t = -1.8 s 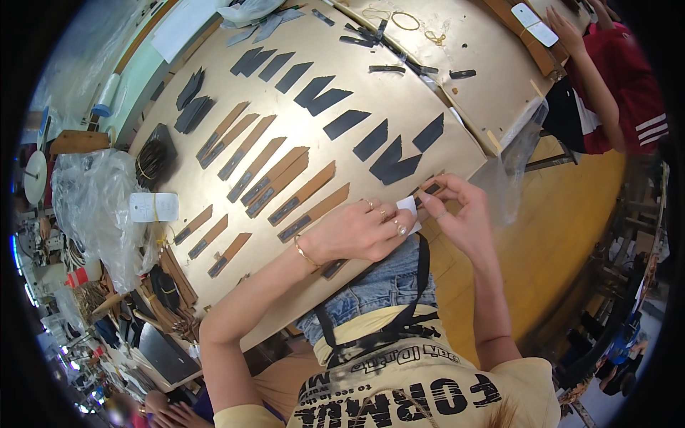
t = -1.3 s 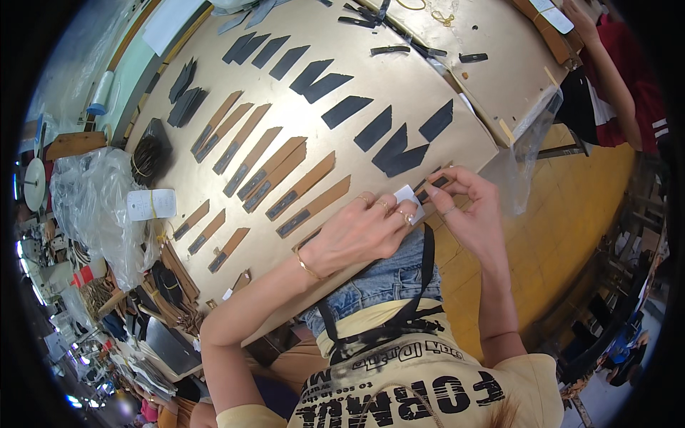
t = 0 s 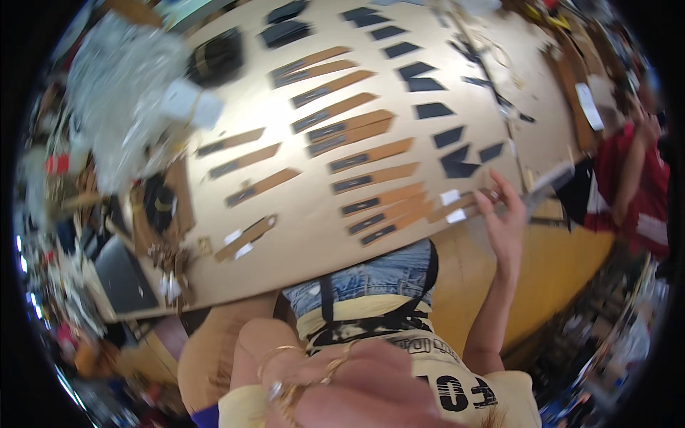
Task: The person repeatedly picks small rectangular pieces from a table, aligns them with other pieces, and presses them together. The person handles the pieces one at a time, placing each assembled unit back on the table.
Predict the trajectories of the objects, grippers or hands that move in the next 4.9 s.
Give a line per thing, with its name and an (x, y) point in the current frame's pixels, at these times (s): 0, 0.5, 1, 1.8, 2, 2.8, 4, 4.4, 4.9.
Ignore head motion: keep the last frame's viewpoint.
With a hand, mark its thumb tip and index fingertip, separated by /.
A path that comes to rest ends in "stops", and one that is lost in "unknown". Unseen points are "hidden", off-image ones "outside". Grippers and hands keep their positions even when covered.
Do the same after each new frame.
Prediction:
brown leather strap: (458, 207) (388, 230) hidden hidden hidden hidden hidden hidden hidden
brown leather strap: (262, 186) (262, 186) (269, 185) (401, 174) (463, 197) stops
black angled patch: (462, 169) (462, 169) (462, 169) (460, 175) (463, 186) (463, 186) (463, 186) (463, 186) (469, 188)
white paper slip: (453, 205) (379, 246) hidden hidden hidden hidden hidden hidden hidden
left hand: outside outside (271, 202)/(266, 189) (374, 197)/(382, 188) (460, 193)/(460, 198) (438, 196)/(433, 189) (434, 192)/(430, 191) (431, 204)/(439, 191) (421, 214)/(439, 190)
right hand: (478, 198)/(490, 178) (407, 224)/(412, 208) (347, 218)/(342, 207) (468, 185)/(475, 171) (470, 203)/(475, 190) (469, 204)/(474, 194) (465, 197)/(476, 192) (464, 197)/(474, 192) (477, 205)/(496, 189)

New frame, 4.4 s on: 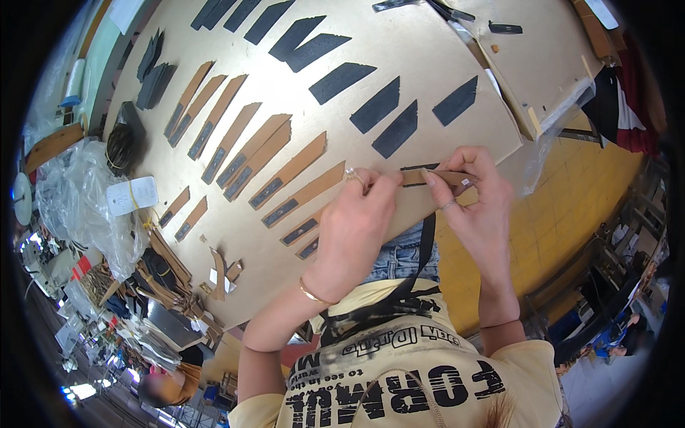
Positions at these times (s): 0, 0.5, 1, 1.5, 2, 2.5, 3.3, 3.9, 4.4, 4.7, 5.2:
brown leather strap: (415, 178) (425, 176) (423, 176) (420, 177) (417, 175) (435, 170) (440, 161) (444, 154) stops
black angled patch: (417, 171) (429, 170) (426, 170) (432, 171) (422, 175) (435, 171) (430, 169) stops
clear plastic bag: (86, 205) (86, 205) (86, 205) (86, 205) (86, 205) (86, 205) (86, 205) (102, 194) (102, 189) (101, 192) (87, 212)
left hand: (390, 194)/(395, 175) (382, 208)/(396, 173) (382, 210)/(393, 175) (390, 191)/(397, 161) (405, 193)/(404, 183) (405, 203)/(401, 175) (132, 155)/(129, 146) (118, 211)/(110, 209) (117, 217)/(117, 219) (104, 230)/(104, 235) (152, 163)/(161, 165)
right hand: (432, 175)/(447, 163) (454, 178)/(480, 148) (448, 187)/(456, 171) (403, 211)/(407, 170) (427, 176)/(433, 167) (444, 171)/(455, 169) (436, 172)/(442, 141) (444, 165)/(444, 144) stops

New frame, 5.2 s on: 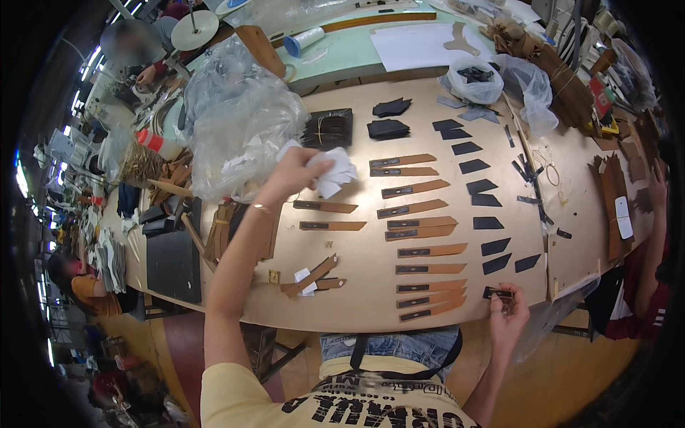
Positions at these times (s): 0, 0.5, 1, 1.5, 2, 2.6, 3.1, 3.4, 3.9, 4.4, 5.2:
brown leather strap: (499, 293) (499, 295) (496, 297) (493, 295) (493, 299) (492, 298) (492, 298) (492, 299) (491, 297) (494, 296) (370, 292)
black angled patch: (497, 292) (497, 294) (495, 295) (493, 294) (494, 296) (494, 294) (493, 294) (493, 294) (498, 291) (497, 291) (371, 286)
white paper slip: hidden hidden hidden hidden (482, 297) (481, 294) (483, 293) (484, 295) (484, 291) (485, 287) (353, 292)
bunch of white paper slips: (334, 171) (351, 171) stops
left hand: (331, 163)/(326, 170) (331, 166)/(321, 145) (320, 163)/(319, 156) (477, 288)/(486, 281) (479, 294)/(484, 284) (476, 287)/(479, 280) (482, 287)/(480, 286) (478, 290)/(478, 290) (469, 299)/(485, 286) (469, 313)/(475, 297) (342, 289)/(351, 277)
right hand: (496, 298)/(502, 287) (496, 299)/(501, 289) (493, 298)/(498, 288) (494, 295)/(498, 285) (489, 300)/(493, 294) (490, 299)/(496, 288) (492, 299)/(497, 285) (494, 298)/(502, 284) (481, 323)/(488, 292) (504, 305)/(510, 290) (374, 299)/(381, 291)

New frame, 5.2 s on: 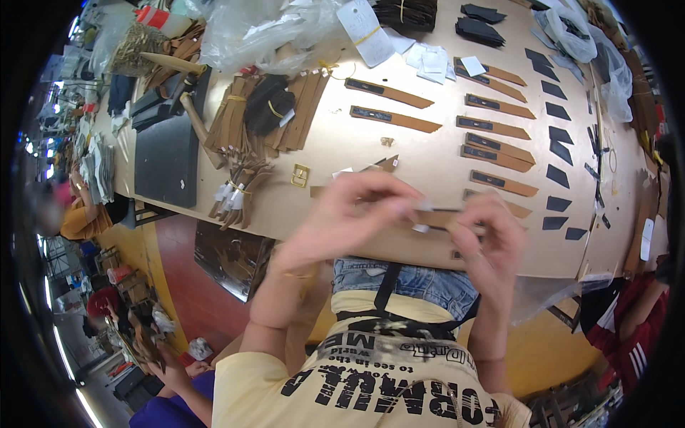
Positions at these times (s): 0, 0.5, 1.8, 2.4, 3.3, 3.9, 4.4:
brown leather strap: (437, 218) (373, 198) (358, 183) stops
brown leather strap: (395, 119) (395, 119) (395, 119) (423, 102) (550, 233) (547, 156) (544, 154)
black angled patch: (443, 212) (378, 190) (368, 187) hidden hidden hidden hidden
white paper slip: (422, 216) (344, 203) (341, 188) hidden hidden hidden hidden
left hand: (407, 209)/(416, 193) (362, 210)/(373, 192) (361, 166)/(367, 139) (409, 120)/(417, 115) (535, 228)/(533, 221) (537, 146)/(532, 142) (531, 147)/(527, 146)
right hand: (446, 231)/(457, 221) (403, 185)/(413, 159) (511, 226)/(518, 214) (531, 242)/(544, 222) (558, 240)/(572, 220) (561, 162)/(573, 145) (561, 161)/(572, 152)

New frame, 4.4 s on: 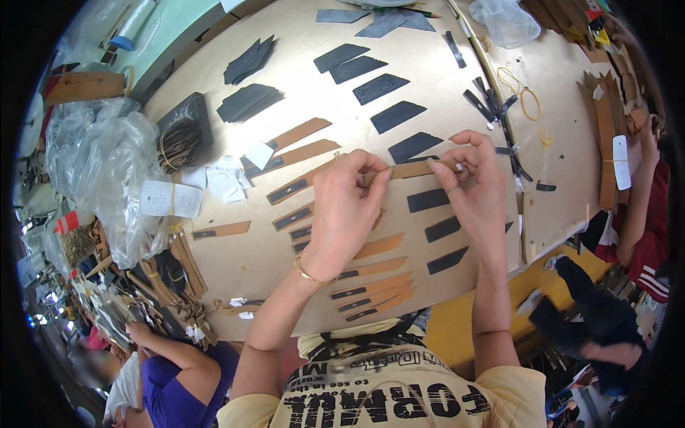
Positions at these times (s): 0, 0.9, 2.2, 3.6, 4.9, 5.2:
brown leather strap: (409, 170) (421, 167) (430, 163) (430, 159) (427, 163) (422, 166)
black angled patch: (417, 160) (426, 160) (427, 162) (432, 158) (426, 162) (429, 156)
white paper slip: (259, 154) (259, 154) (259, 154) (395, 187) (406, 178) hidden
left hand: (384, 175)/(379, 176) (385, 197)/(392, 164) (386, 171)/(390, 156) (366, 197)/(375, 184) (374, 179)/(388, 171) (375, 176)/(392, 162)
right hand: (436, 163)/(451, 140) (444, 166)/(466, 138) (427, 169)/(435, 156) (431, 163)/(435, 142) (429, 175)/(429, 151) (420, 200)/(411, 176)

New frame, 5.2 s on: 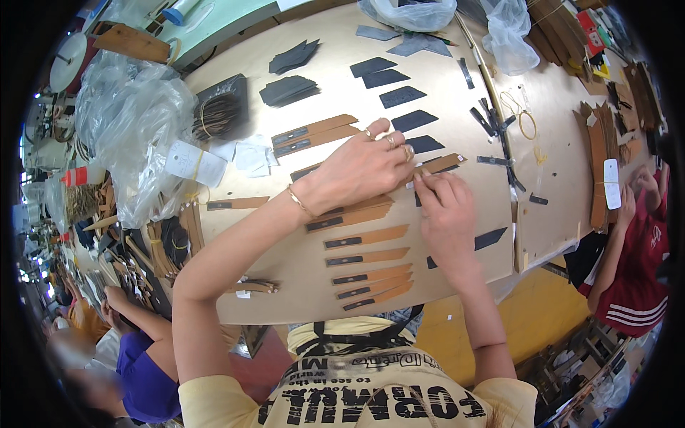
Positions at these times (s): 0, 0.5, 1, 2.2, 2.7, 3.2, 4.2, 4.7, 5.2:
brown leather strap: (430, 168) (450, 162) (364, 257) (241, 286) stops
brown leather strap: (238, 203) (238, 203) (238, 203) (413, 267) (430, 235) (428, 201) stops
left hand: (388, 174)/(404, 163) (434, 193)/(431, 181) (354, 256)/(352, 251) (392, 268)/(402, 243) (413, 245)/(416, 234) (405, 203)/(410, 194) (399, 202)/(405, 195) (396, 219)/(413, 197) (398, 220)/(410, 197)
right hand: (426, 199)/(419, 177) (461, 154)/(464, 138) (388, 245)/(389, 240) (419, 290)/(447, 214) (437, 244)/(450, 208) (440, 207)/(460, 185) (436, 202)/(457, 177) (436, 206)/(457, 177) (451, 206)/(470, 188)

